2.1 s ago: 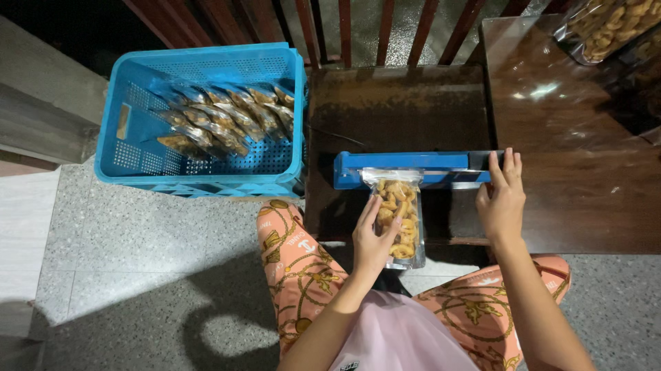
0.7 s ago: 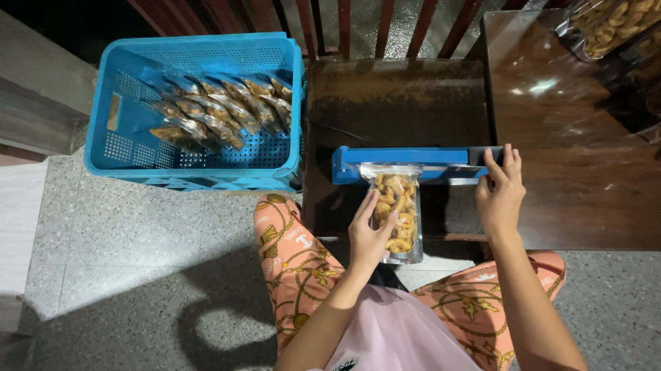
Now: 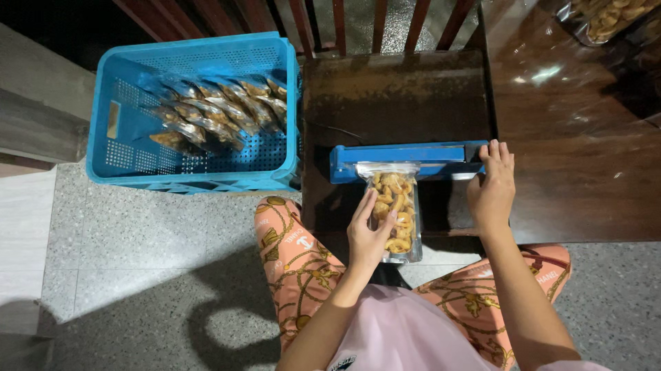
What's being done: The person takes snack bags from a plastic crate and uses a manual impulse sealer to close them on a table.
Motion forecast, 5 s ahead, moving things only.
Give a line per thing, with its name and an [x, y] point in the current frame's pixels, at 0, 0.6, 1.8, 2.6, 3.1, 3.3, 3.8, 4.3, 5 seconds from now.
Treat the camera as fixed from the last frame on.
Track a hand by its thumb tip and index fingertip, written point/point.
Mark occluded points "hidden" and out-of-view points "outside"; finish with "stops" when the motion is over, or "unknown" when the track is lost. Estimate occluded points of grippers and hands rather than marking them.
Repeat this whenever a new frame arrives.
clear-front foil snack bag: [393, 212] [392, 212] [393, 212] [393, 213] [409, 216] [409, 222] [395, 207] [387, 207] [387, 206]
left hand: [394, 213]/[375, 191] [394, 214]/[375, 192] [394, 212]/[377, 192] [395, 213]/[378, 193] [403, 223]/[391, 201] [393, 228]/[385, 210] [381, 205]/[380, 193] [375, 205]/[368, 196] [374, 200]/[367, 194]
right hand: [484, 175]/[483, 148] [483, 177]/[483, 149] [480, 181]/[483, 149] [481, 181]/[485, 149] [426, 221]/[407, 214] [435, 227]/[407, 217] [380, 227]/[402, 197] [428, 196]/[445, 175] [488, 146]/[495, 134]

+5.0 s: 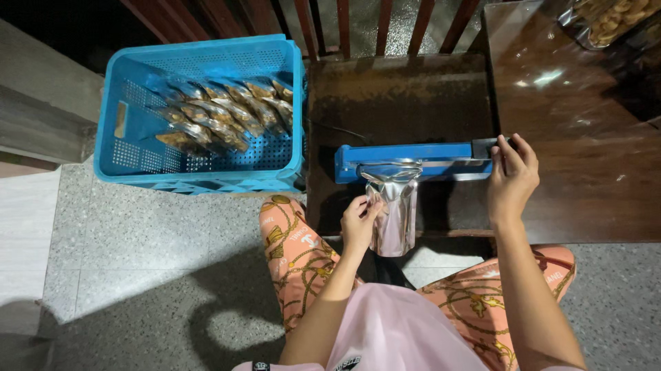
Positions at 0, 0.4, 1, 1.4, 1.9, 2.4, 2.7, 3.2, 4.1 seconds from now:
left hand: [380, 202]/[373, 197] [378, 202]/[371, 196] [380, 208]/[366, 192] [404, 237]/[384, 201] [397, 227]/[374, 190] [404, 219]/[375, 183] [402, 218]/[376, 183] [402, 217]/[377, 183] [404, 223]/[379, 189]
right hand: [495, 147]/[501, 135] [492, 152]/[495, 141] [494, 151]/[497, 141] [498, 148]/[503, 139] [497, 150]/[502, 140] [493, 150]/[497, 140] [494, 150]/[498, 141] [494, 151]/[496, 142] [514, 168]/[529, 152]

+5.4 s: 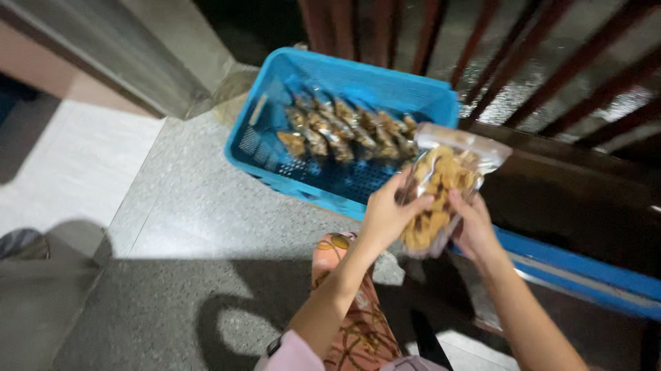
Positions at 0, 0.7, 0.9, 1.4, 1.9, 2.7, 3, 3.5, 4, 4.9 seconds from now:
clear-front foil snack bag: [444, 191] [379, 161] [368, 164] [356, 165] [332, 144] stops
clear-front foil snack bag: outside outside outside outside outside outside outside outside [642, 228] [482, 295]
blue impulse sealer with black-handled lever: [573, 278] [573, 278] [573, 278] [573, 278] [573, 278] [573, 278] [573, 278] [573, 278] [573, 278] [515, 246]
left hand: [428, 200]/[409, 170] [375, 156]/[374, 147] [360, 144]/[357, 135] [351, 143]/[354, 140] [402, 144]/[401, 132] outside outside outside outside [522, 353]/[519, 316]
right hand: [452, 189]/[443, 177] [373, 166]/[376, 151] [368, 165]/[374, 151] [373, 162]/[372, 152] [478, 146]/[477, 136] outside outside outside outside [607, 296]/[623, 286]

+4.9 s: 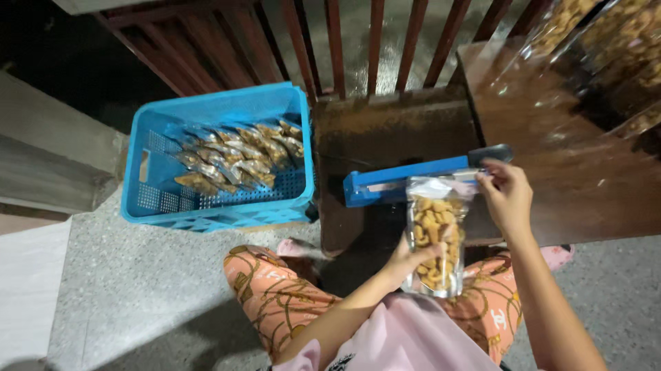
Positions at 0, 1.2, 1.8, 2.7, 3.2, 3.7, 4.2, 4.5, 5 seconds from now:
clear-front foil snack bag: [437, 236] [420, 225] [413, 226] stops
left hand: [443, 252]/[435, 227] [424, 233]/[413, 218] [416, 231]/[404, 220] [415, 232]/[401, 221] [415, 234]/[403, 222] [416, 234]/[387, 217] [414, 236]/[394, 215] stops
right hand: [473, 177]/[478, 165] [501, 146]/[511, 135] [500, 155]/[506, 148] [493, 161]/[496, 153] [493, 162]/[494, 156] [492, 162]/[494, 155] [494, 164]/[495, 157] [496, 164]/[497, 156] [496, 161]/[499, 153]

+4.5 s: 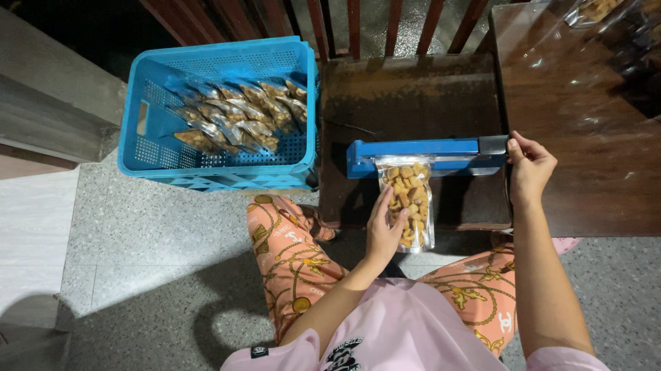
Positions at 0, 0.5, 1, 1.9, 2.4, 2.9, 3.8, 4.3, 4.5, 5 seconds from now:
right hand: [510, 141]/[513, 133] [511, 138]/[517, 130] [509, 137]/[514, 129] [511, 137]/[515, 129] [518, 129]/[523, 120] [514, 132]/[520, 124] [508, 136]/[511, 129] stops

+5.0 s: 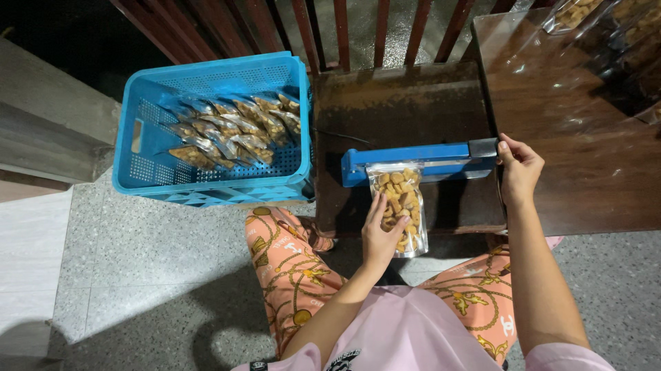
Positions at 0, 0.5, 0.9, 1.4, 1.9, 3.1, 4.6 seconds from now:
clear-front foil snack bag: [399, 209] [399, 211] [399, 210] [399, 211] [415, 214] [407, 211] [401, 210]
left hand: [407, 218]/[383, 194] [408, 219]/[383, 194] [408, 219]/[383, 194] [407, 219]/[383, 195] [423, 229]/[400, 200] [394, 207]/[397, 199] [388, 205]/[391, 201]
right hand: [500, 143]/[501, 135] [500, 143]/[501, 136] [502, 145]/[501, 138] [501, 145]/[502, 137] [458, 202]/[435, 196] [461, 187]/[478, 170] [499, 146]/[500, 145]

